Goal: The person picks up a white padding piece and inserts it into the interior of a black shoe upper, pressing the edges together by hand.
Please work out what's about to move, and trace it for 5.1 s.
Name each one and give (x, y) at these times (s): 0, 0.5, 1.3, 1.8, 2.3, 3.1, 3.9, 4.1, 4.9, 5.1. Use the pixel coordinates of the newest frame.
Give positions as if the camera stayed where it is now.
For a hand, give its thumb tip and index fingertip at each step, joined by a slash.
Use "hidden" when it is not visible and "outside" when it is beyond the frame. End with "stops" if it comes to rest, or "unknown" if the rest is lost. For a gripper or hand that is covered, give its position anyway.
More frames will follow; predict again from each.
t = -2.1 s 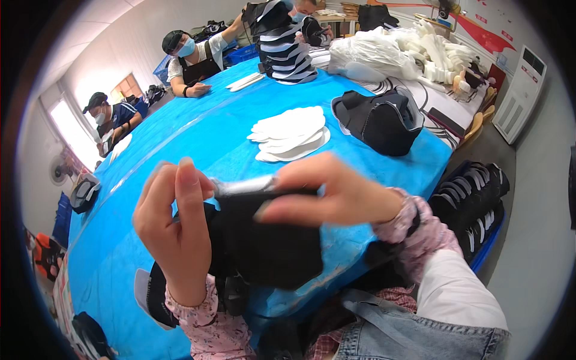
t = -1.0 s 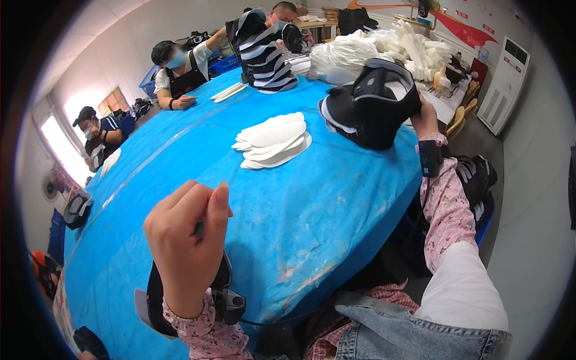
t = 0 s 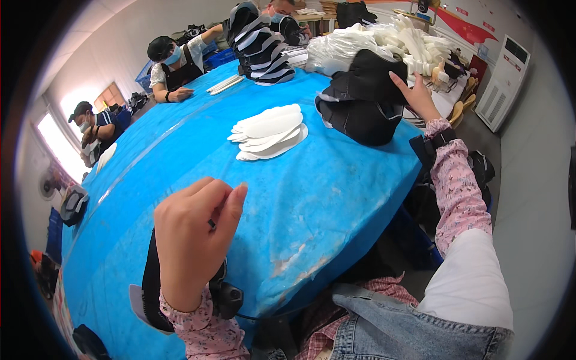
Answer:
black shoe upper: (369, 81) (375, 82) (361, 102) (367, 102) stops
black shoe upper with grey lining: (151, 288) (151, 288) (151, 288) (151, 288) (151, 288) (151, 288) (151, 288) (151, 288) (169, 258) (166, 233)
left hand: (238, 188)/(222, 211) (245, 189)/(227, 209) (269, 204)/(251, 216) (258, 280)/(253, 280) (229, 277)/(226, 272) (238, 270)/(231, 265) (249, 275)/(239, 268) (247, 279)/(236, 272) (169, 284)/(134, 287) (151, 253)/(119, 253)
right hand: (391, 79)/(413, 71) (393, 72)/(412, 66) (365, 105)/(379, 79) (339, 187)/(341, 174) (325, 201)/(327, 193) (334, 191)/(330, 185) (342, 194)/(337, 189) (341, 196)/(336, 190) (251, 210)/(234, 189) (230, 196)/(220, 178)

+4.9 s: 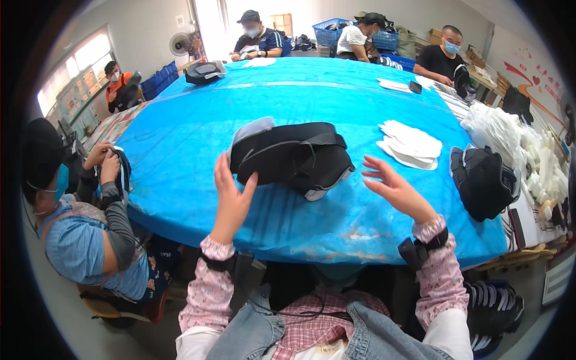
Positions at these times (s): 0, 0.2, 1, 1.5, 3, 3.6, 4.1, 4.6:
black shoe upper with grey lining: (290, 157) (304, 141) (324, 132) (334, 129) (353, 115) (356, 106) (336, 118) (342, 120)
left hand: (255, 177)/(223, 155) (267, 146)/(240, 124) (268, 111)/(273, 97) (277, 103)/(292, 98) (325, 135)/(322, 119) (328, 137)/(326, 121) (310, 124)/(315, 123) (310, 133)/(312, 129)
right hand: (368, 182)/(365, 160) (360, 161)/(358, 145) (397, 143)/(370, 149) (399, 145)/(373, 143) (387, 150)/(388, 144) (383, 154)/(377, 148) (377, 166)/(370, 151) (373, 175)/(369, 169)

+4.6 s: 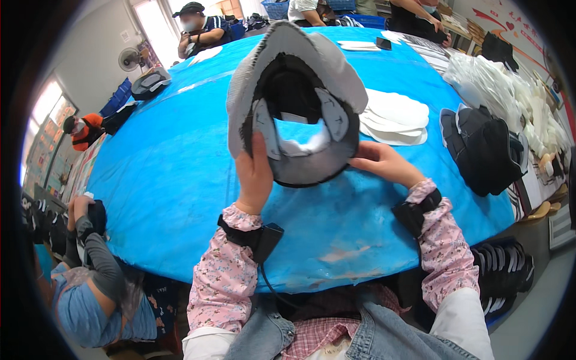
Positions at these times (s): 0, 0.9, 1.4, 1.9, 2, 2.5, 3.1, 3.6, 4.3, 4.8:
black shoe upper with grey lining: (297, 106) (322, 113) (324, 112) (317, 113) (321, 112) (305, 111) (294, 111) (271, 104) (301, 109) (343, 113)
white padding piece: (398, 109) (398, 109) (398, 109) (398, 109) (398, 109) (397, 110) (389, 89) (398, 154) (344, 159) (344, 172)
left hand: (258, 135)/(262, 127) (274, 136)/(270, 112) (275, 136)/(272, 112) (273, 136)/(268, 113) (274, 133)/(268, 111) (258, 133)/(261, 122) (250, 130)/(253, 119) (234, 125)/(238, 115) (256, 134)/(259, 122) (291, 137)/(284, 115)
right hand: (351, 164)/(346, 155) (346, 177)/(342, 162) (346, 167)/(341, 158) (356, 154)/(355, 152) (376, 136)/(375, 129) (389, 133)/(403, 112) (415, 103)/(410, 107) (442, 113)/(426, 110) (358, 171)/(358, 163) (351, 171)/(348, 162)

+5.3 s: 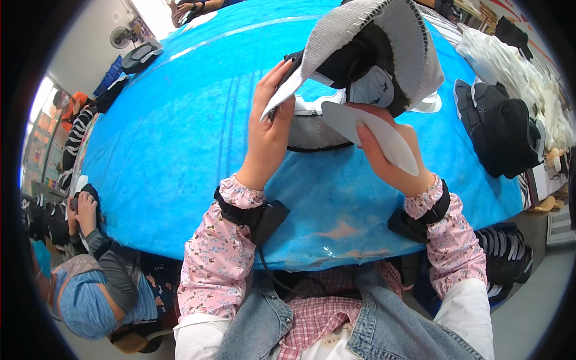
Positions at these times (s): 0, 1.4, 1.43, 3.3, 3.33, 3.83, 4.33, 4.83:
white padding piece: (371, 133) (368, 133) (368, 133) (358, 136) (358, 136) (365, 135) (355, 128) (354, 113)
right hand: (362, 130)/(355, 105) (363, 131)/(355, 99) (363, 130)/(355, 99) (353, 133)/(343, 108) (352, 133)/(343, 108) (362, 131)/(355, 101) (349, 136)/(348, 117) (357, 124)/(352, 114)

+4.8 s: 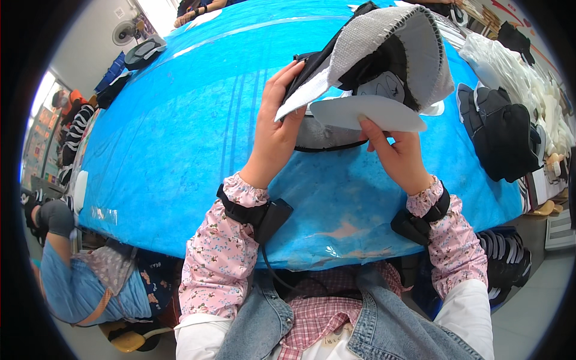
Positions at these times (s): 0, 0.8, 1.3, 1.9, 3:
white padding piece: (367, 112) (363, 115) (371, 115) (358, 122) (388, 112)
right hand: (363, 124)/(358, 115) (360, 130)/(355, 117) (368, 128)/(363, 115) (356, 137)/(352, 124) (384, 125)/(383, 112)

